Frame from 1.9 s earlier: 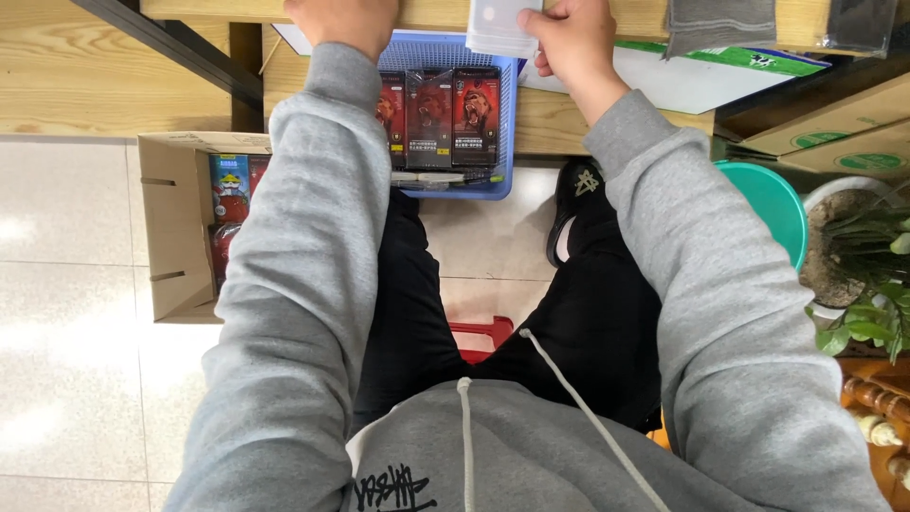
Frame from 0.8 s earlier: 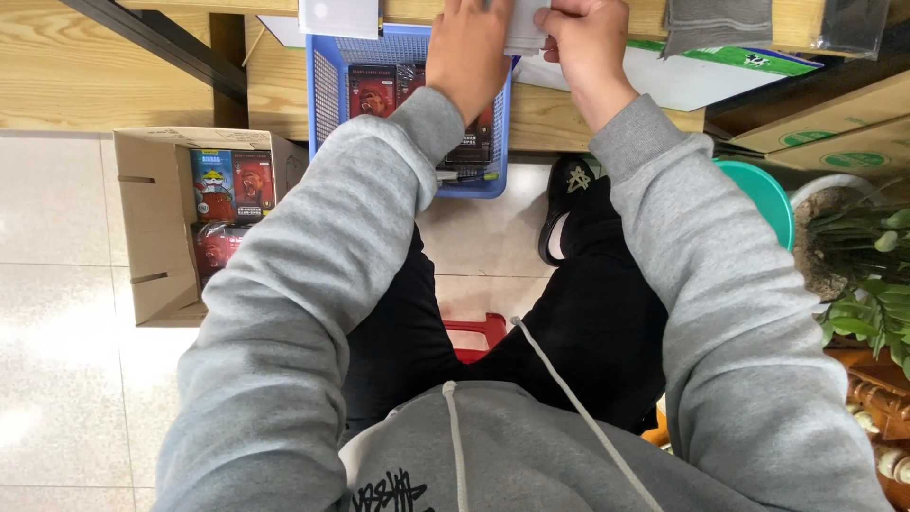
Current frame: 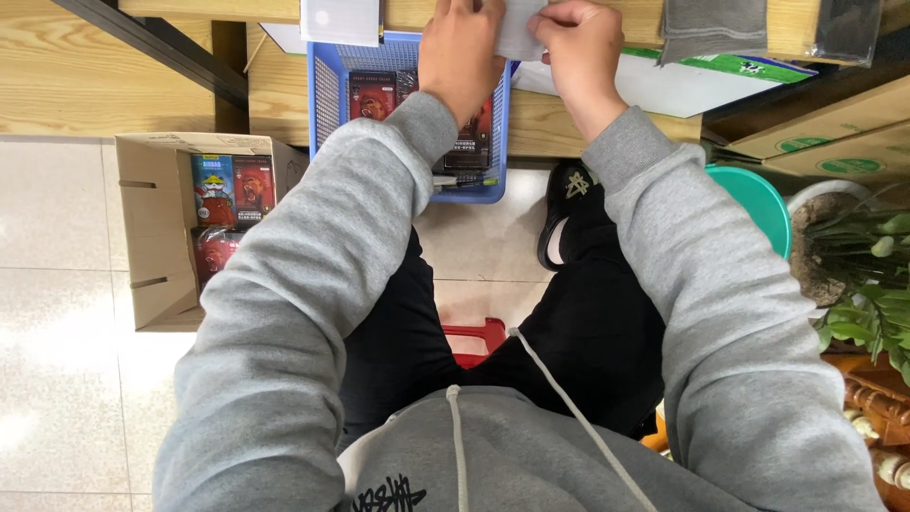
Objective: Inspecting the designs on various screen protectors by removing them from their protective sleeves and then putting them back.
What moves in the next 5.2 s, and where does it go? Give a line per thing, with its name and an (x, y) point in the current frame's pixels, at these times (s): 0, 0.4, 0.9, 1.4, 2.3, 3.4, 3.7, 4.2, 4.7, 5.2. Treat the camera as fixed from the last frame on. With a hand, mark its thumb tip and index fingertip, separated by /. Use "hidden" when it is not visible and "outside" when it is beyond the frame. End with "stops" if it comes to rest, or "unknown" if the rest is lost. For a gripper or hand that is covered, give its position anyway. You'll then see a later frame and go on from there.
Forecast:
white translucent protective sleeve: (520, 27) (521, 29) (526, 31) (565, 18) (513, 83) (529, 99) (537, 97) (533, 125) (543, 148) (534, 148)
left hand: (484, 56)/(491, 15) (490, 56)/(491, 29) (474, 47)/(496, 42) (498, 67)/outside outside/(581, 11) (476, 48)/(592, 68) (497, 63)/(589, 103) (520, 122)/(563, 108) (530, 133)/(575, 137) (525, 123)/(571, 122)
right hand: (530, 19)/(530, 17) (533, 22)/(540, 17) (532, 22)/(547, 20) (594, 11)/outside (519, 139)/(506, 126) (486, 181)/(483, 181) (487, 191)/(498, 184) (608, 84)/(601, 47) (628, 61)/(606, 59) (607, 81)/(595, 100)

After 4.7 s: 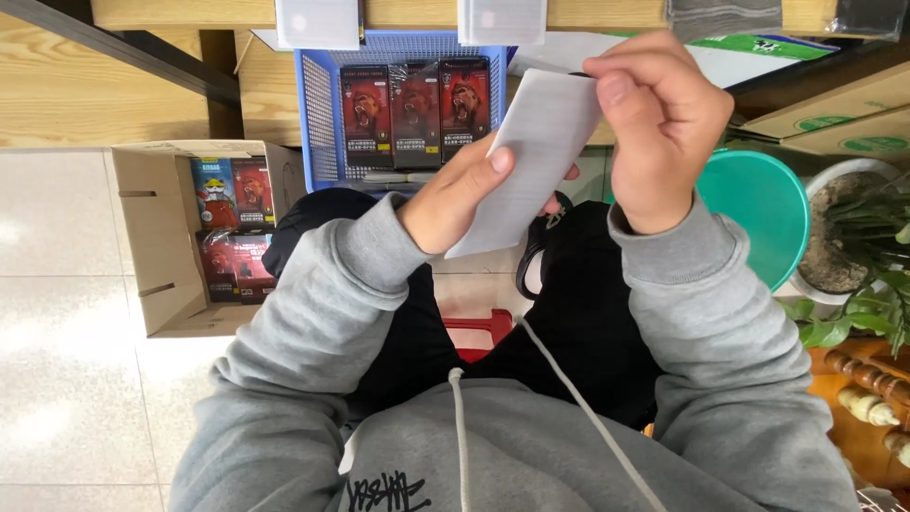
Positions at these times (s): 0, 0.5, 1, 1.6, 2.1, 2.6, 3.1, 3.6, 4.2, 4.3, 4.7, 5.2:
white translucent protective sleeve: (526, 162) (517, 161) (519, 174) (536, 173) (553, 211) (541, 219) (518, 223) (479, 166) (423, 137) (422, 138) (459, 150) (473, 162)
screen protector with cat-in-straw-hat design: hidden (572, 89) (572, 109) (573, 129) (624, 101) (583, 127) (545, 153) (506, 121) (441, 88) (436, 87) (480, 113) (504, 126)
left hand: (507, 152)/(563, 144) (501, 143)/(558, 129) (516, 156)/(557, 168) (519, 157)/(568, 185) (536, 232)/(594, 226) (534, 161)/(613, 210) (493, 119)/(591, 173) (454, 97)/(546, 102) (373, 57)/(472, 43) (366, 57)/(483, 55) (424, 86)/(494, 71) (461, 107)/(544, 119)
right hand: (613, 69)/(591, 62) (593, 87)/(582, 105) (584, 107)/(591, 98) (623, 84)/(626, 77) (757, 21)/(621, 26) unknown

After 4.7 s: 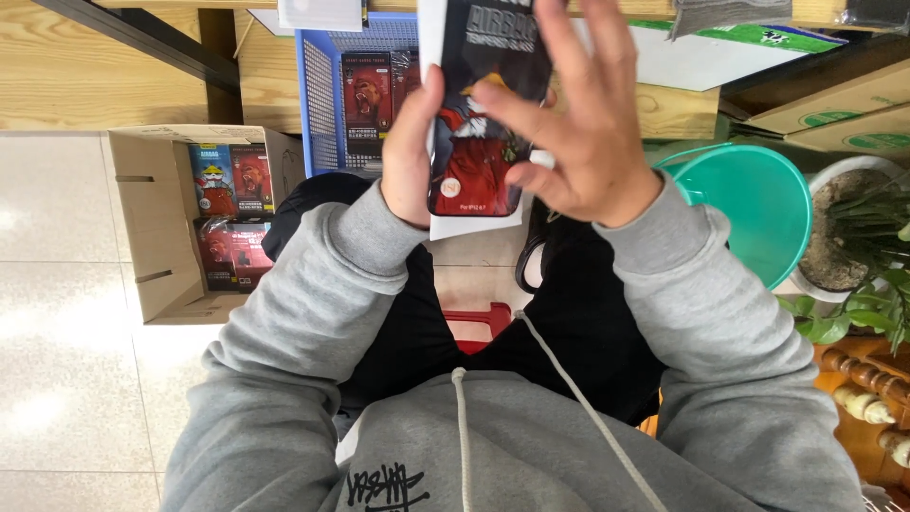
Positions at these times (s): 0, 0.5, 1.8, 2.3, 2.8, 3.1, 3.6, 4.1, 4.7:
white translucent protective sleeve: (462, 135) (477, 148) (482, 150) (460, 133) (495, 154) (498, 154) (481, 146) (469, 130) (391, 100)
screen protector with cat-in-straw-hat design: (485, 97) (509, 112) (508, 122) (471, 91) (518, 135) (521, 136) (505, 115) (481, 90) (384, 54)
left hand: (429, 68)/(500, 54) (465, 90)/(549, 105) (464, 94)/(547, 113) (403, 48)/(492, 42) (483, 92)/(548, 114) (485, 94)/(558, 132) (460, 84)/(544, 100) (431, 58)/(512, 52) (296, 16)/(412, 4)
right hand: (516, 190)/(475, 95) (574, 122)/outside (564, 119)/(553, 1) (467, 250)/(415, 173) (538, 150)/(511, 44) (553, 127)/(542, 11) (574, 97)/outside (555, 132)/(548, 4) (517, 223)/(470, 116)

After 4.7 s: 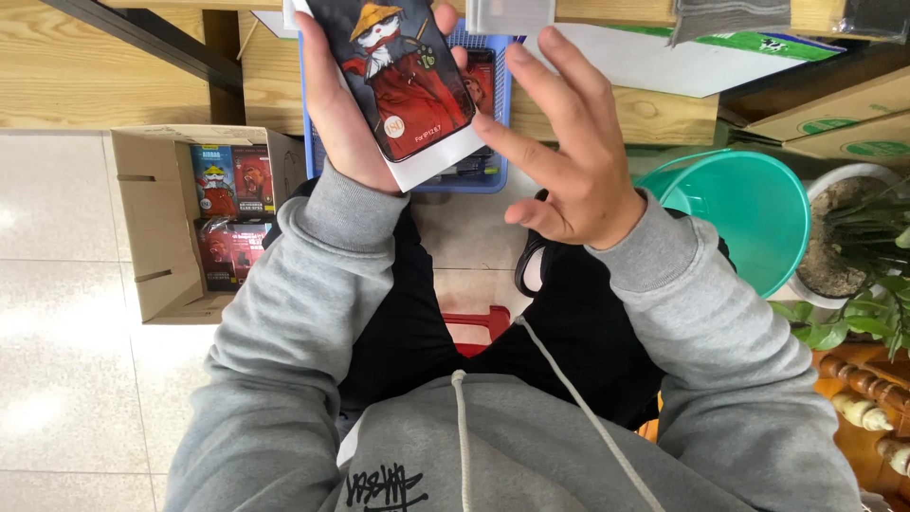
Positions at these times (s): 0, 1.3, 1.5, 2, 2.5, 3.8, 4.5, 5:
white translucent protective sleeve: (395, 100) (402, 102) (404, 103) (432, 110) (491, 118) (501, 107) (490, 106) (489, 107)
screen protector with cat-in-straw-hat design: (390, 54) (395, 54) (407, 57) (473, 85) (522, 118) (600, 112) (614, 112) (602, 111)
left hand: (303, 15)/(417, 5) (306, 14)/(430, 5) (324, 18)/(448, 6) (430, 53)/(497, 55) (513, 123)/(515, 16) (543, 169)/(518, 34) (525, 122)/(507, 28) (523, 119)/(505, 28)
right hand: (520, 222)/(474, 116) (522, 222)/(484, 120) (508, 234)/(468, 138) (507, 274)/(452, 193) (556, 209)/(500, 118) (692, 39)/(559, 24) (718, 54)/(546, 76) (709, 45)/(558, 55)

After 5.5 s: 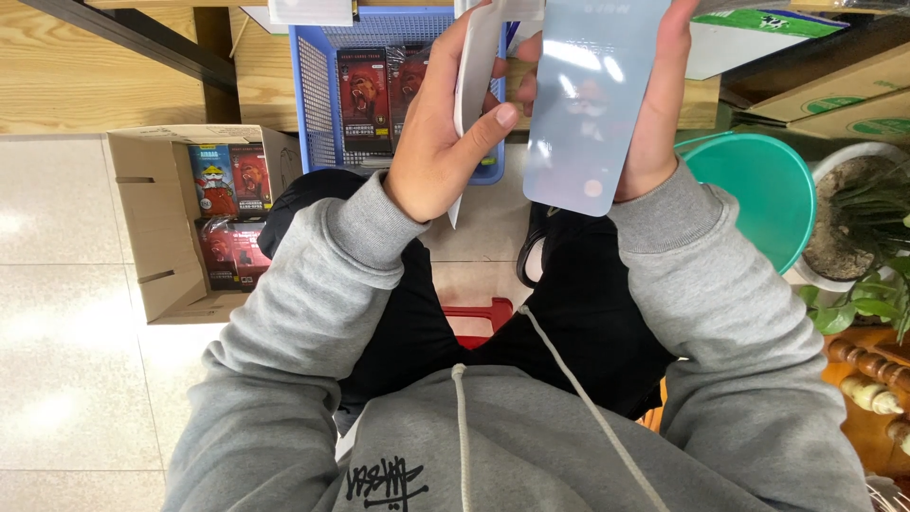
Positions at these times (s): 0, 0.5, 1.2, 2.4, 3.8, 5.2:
white translucent protective sleeve: (475, 97) (478, 95) (468, 127) (459, 119) (459, 121) (476, 135)
screen protector with cat-in-straw-hat design: (589, 97) (585, 98) (488, 84) (489, 78) (474, 86) (501, 102)
left hand: (510, 108)/(490, 16) (514, 114)/(496, 16) (434, 61)/(528, 57) (422, 57)/(526, 52) (400, 51)/(526, 59) (432, 69)/(544, 78)
right hand: (690, 11)/(527, 58) (682, 44)/(519, 67) (606, 54)/(568, 3) (592, 58)/outside (574, 62)/(528, 38) (594, 114)/outside

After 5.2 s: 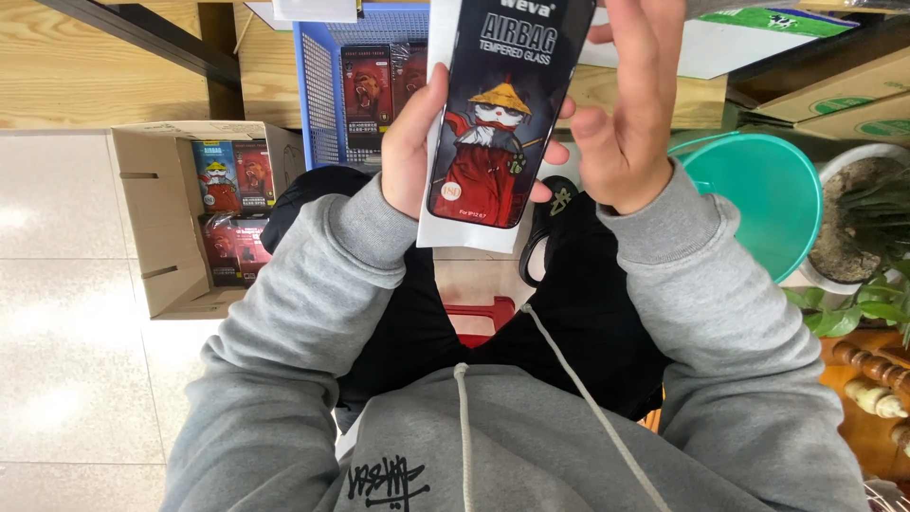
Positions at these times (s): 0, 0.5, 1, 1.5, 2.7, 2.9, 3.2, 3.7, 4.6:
white translucent protective sleeve: (481, 135) (476, 132) (442, 115) (477, 129) (464, 119) (475, 129) (491, 145) (486, 131) (468, 120)
screen protector with cat-in-straw-hat design: (506, 102) (491, 104) (453, 81) (492, 108) (475, 92) (492, 111) (513, 127) (507, 115) (482, 81)
left hand: (436, 68)/(549, 78) (443, 60)/(507, 55) (390, 32)/(496, 33) (446, 70)/(480, 48) (416, 42)/(488, 30) (450, 57)/(512, 42) (483, 84)/(549, 103) (463, 76)/(544, 104) (431, 45)/(511, 52)
right hand: (600, 115)/outside (515, 173)/(484, 64) (458, 262)/(400, 178) (495, 202)/(443, 105) (471, 219)/(421, 131) (499, 179)/(457, 81) (537, 146)/(518, 31) (562, 110)/outside (556, 129)/outside

